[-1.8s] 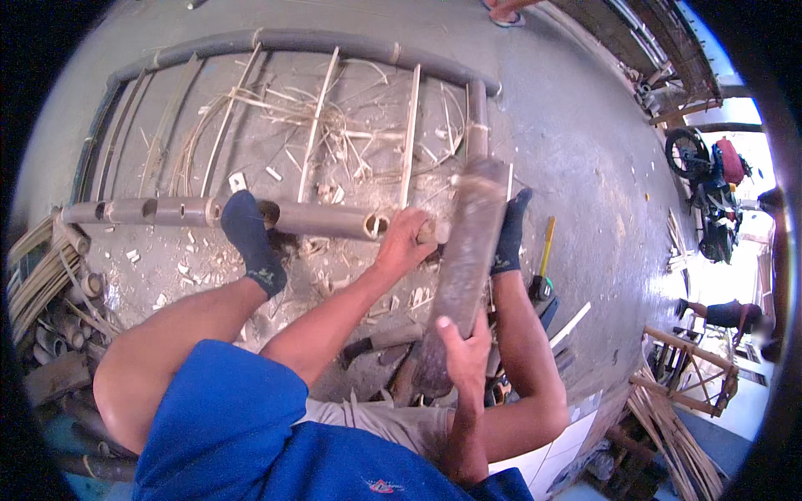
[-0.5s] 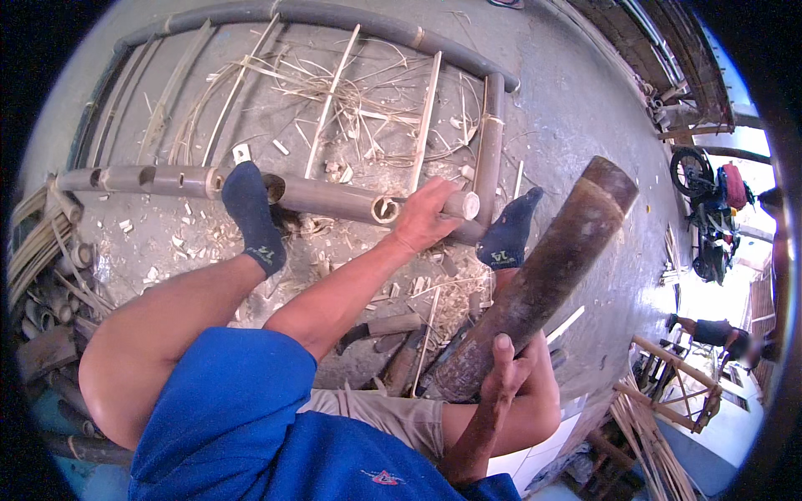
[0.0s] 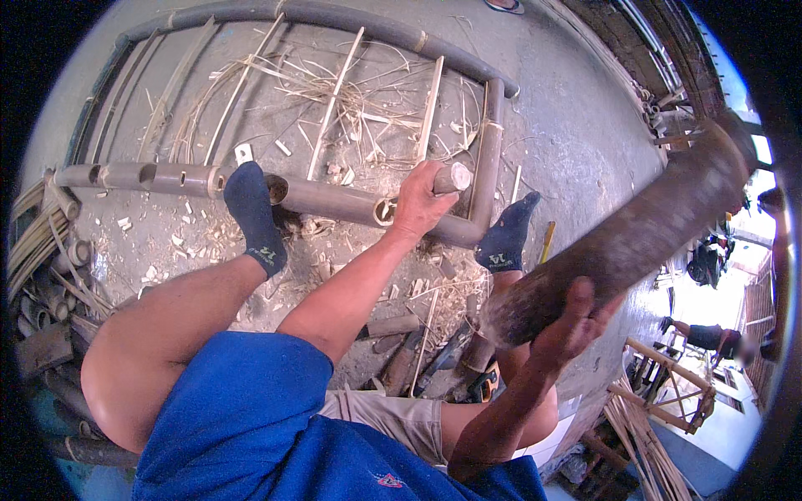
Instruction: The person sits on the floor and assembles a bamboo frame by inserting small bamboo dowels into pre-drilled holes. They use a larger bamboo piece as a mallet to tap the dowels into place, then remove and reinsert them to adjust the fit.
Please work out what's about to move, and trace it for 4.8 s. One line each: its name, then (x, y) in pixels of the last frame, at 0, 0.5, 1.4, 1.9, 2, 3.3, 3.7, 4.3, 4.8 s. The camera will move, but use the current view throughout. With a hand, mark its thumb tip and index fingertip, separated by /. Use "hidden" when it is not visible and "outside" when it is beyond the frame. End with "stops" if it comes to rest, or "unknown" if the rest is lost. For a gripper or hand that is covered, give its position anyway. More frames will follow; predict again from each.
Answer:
thick bamboo mallet: (620, 238) (536, 191) (479, 285) (465, 257) (567, 300) (485, 345) stops
wooden-handled chisel: (449, 180) (440, 171) (379, 188) (372, 192) (380, 179) hidden (365, 312) stops
left hand: (454, 195)/(446, 170) (449, 185)/(439, 165) (395, 193)/(380, 175) (385, 192)/(377, 175) (383, 191)/(370, 179) (497, 166)/(493, 98) (512, 325)/(523, 240) (509, 351)/(527, 253) (466, 377)/(492, 297)
right hand: (544, 270)/(579, 248) (531, 226)/(552, 199) (458, 329)/(492, 297) (449, 337)/(496, 297) (525, 366)/(570, 338) (574, 377)/(589, 364) (554, 376)/(567, 360) (546, 387)/(569, 369) (498, 382)/(540, 358)

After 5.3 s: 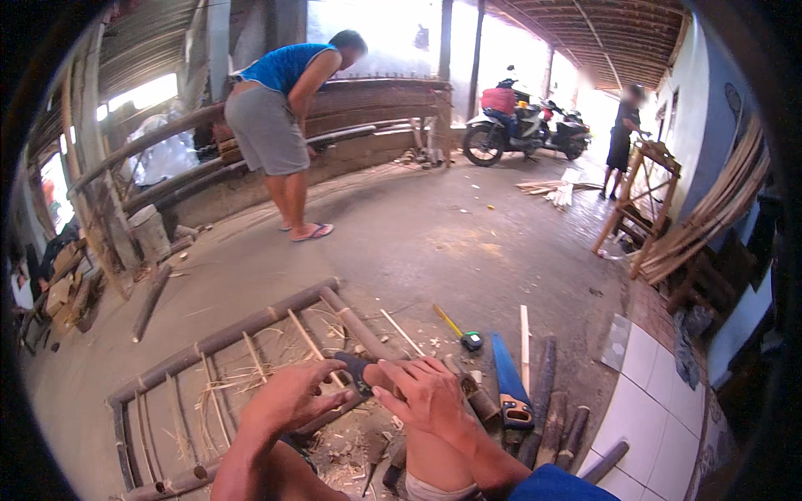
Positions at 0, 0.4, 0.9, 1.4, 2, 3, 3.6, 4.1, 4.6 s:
left hand: (350, 398)/(339, 367) (337, 398)/(325, 367) (329, 386)/(318, 355) (320, 382)/(308, 357) (313, 382)/(300, 355) (287, 411)/(278, 383) (293, 396)/(283, 380) (322, 436)/(304, 411) (323, 442)/(306, 419)
right hand: (379, 392)/(386, 365) (386, 386)/(393, 362) (431, 373)/(436, 360) (465, 370)/(472, 352) (471, 372)/(478, 362) (472, 382)/(480, 374) (482, 381)/(490, 372) (490, 369)/(498, 359) (490, 365)/(500, 353)

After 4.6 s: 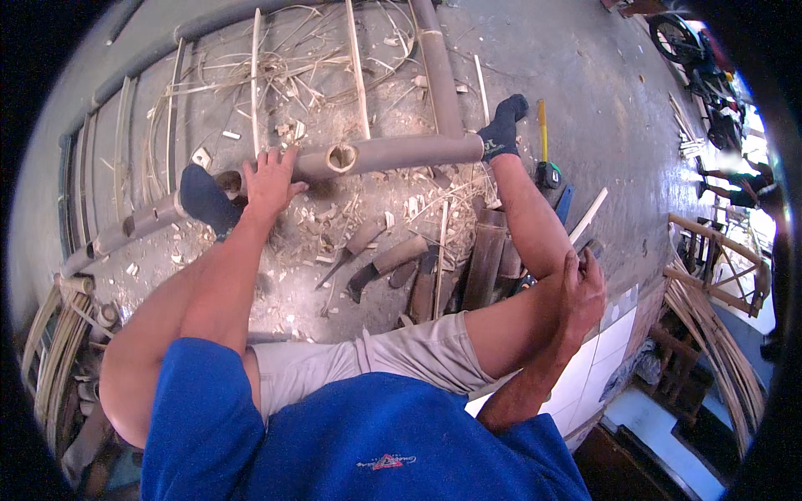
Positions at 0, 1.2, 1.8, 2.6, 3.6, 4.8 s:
broad dark-bladed knife with wooden handle: (388, 262) (385, 267) (414, 247) (402, 265) (399, 278) (379, 256)
left hand: (301, 188)/(292, 147) (301, 184)/(283, 143) (304, 180)/(289, 143) (99, 253)/(94, 236) (151, 344)/(138, 354) (121, 263)/(120, 239)
right hand: (568, 254)/(583, 248) (367, 265)/(369, 253) (395, 237)/(392, 232) (394, 245)/(394, 238) (370, 258)/(385, 245) (366, 224)/(370, 221)

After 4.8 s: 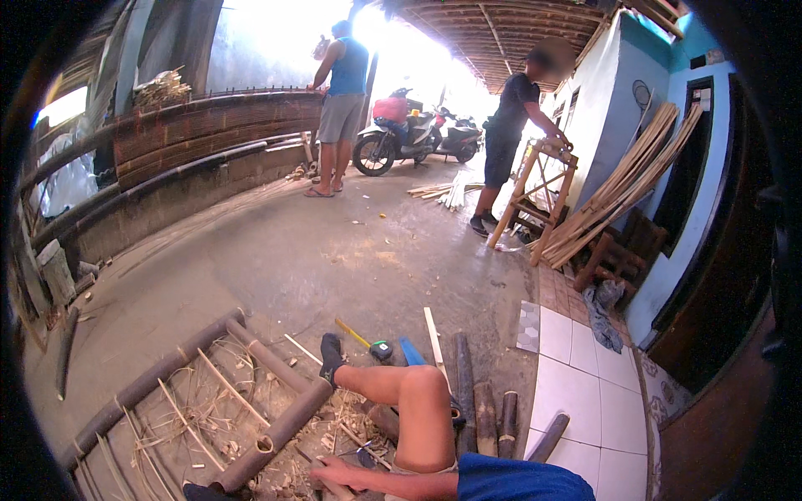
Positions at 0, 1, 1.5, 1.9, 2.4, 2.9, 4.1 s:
broad dark-bladed knife with wooden handle: (333, 483) (380, 479) stops
long narrow carving knife: hidden hidden hidden hidden (193, 466) (313, 470) (284, 487)
right hand: (308, 472)/(314, 472) (213, 467)/(194, 433) (315, 475)/(306, 462) (311, 482)/(303, 466) (221, 461)/(213, 448) (303, 474)/(302, 465) (265, 471)/(267, 477)

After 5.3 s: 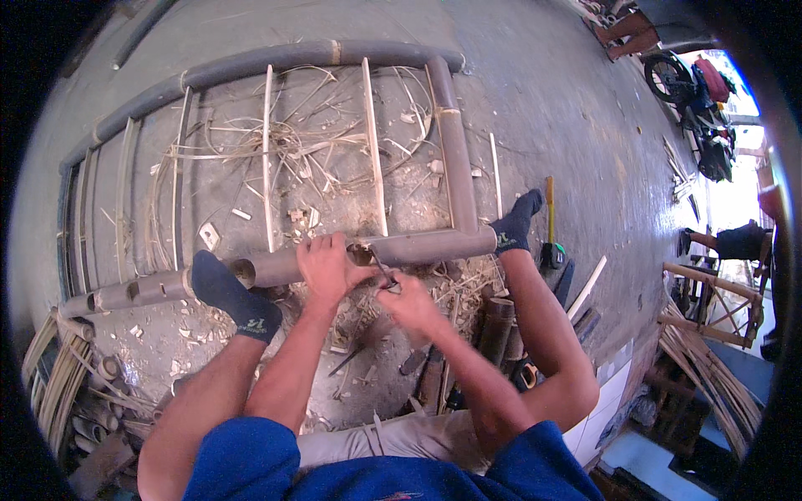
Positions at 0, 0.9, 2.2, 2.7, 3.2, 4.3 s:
long narrow carving knife: (401, 298) (358, 324) (403, 256) (407, 158) (313, 211) (418, 225)
left hand: (376, 270)/(340, 242) (361, 282)/(344, 242) (369, 245)/(346, 225) (389, 151)/(391, 178) (290, 214)/(334, 209) (409, 207)/(395, 242)
right hand: (378, 294)/(383, 288) (347, 299)/(351, 297) (390, 272)/(401, 263) (454, 125)/(434, 114) (285, 202)/(296, 194) (419, 188)/(419, 187)

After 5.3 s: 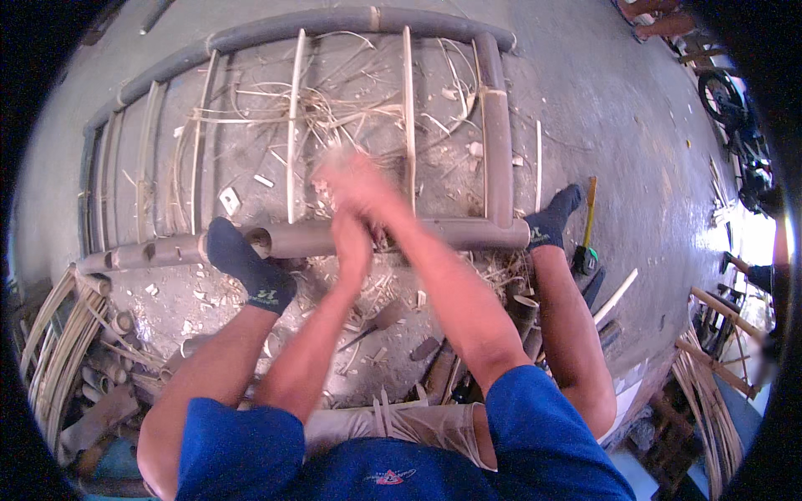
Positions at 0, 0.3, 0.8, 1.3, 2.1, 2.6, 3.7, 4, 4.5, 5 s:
long narrow carving knife: (347, 194) (374, 173) (423, 171) (313, 243) (333, 219) (428, 265) (425, 240) (412, 264) (362, 273) (372, 278)
left hand: (357, 194)/(370, 200) (361, 178)/(375, 200) (409, 157)/(396, 200) (340, 214)/(354, 211) (344, 223)/(364, 219) (428, 180)/(421, 186) (420, 229)/(434, 240) (411, 251)/(421, 253) (377, 261)/(361, 264) (381, 266)/(376, 272)
right hand: (315, 186)/(322, 183) (348, 151)/(351, 154) (422, 136)/(420, 143) (288, 238)/(293, 224) (298, 210)/(319, 195) (411, 283)/(425, 265) (421, 257)/(430, 254) (412, 273)/(417, 261) (350, 260)/(346, 256) (362, 273)/(369, 265)

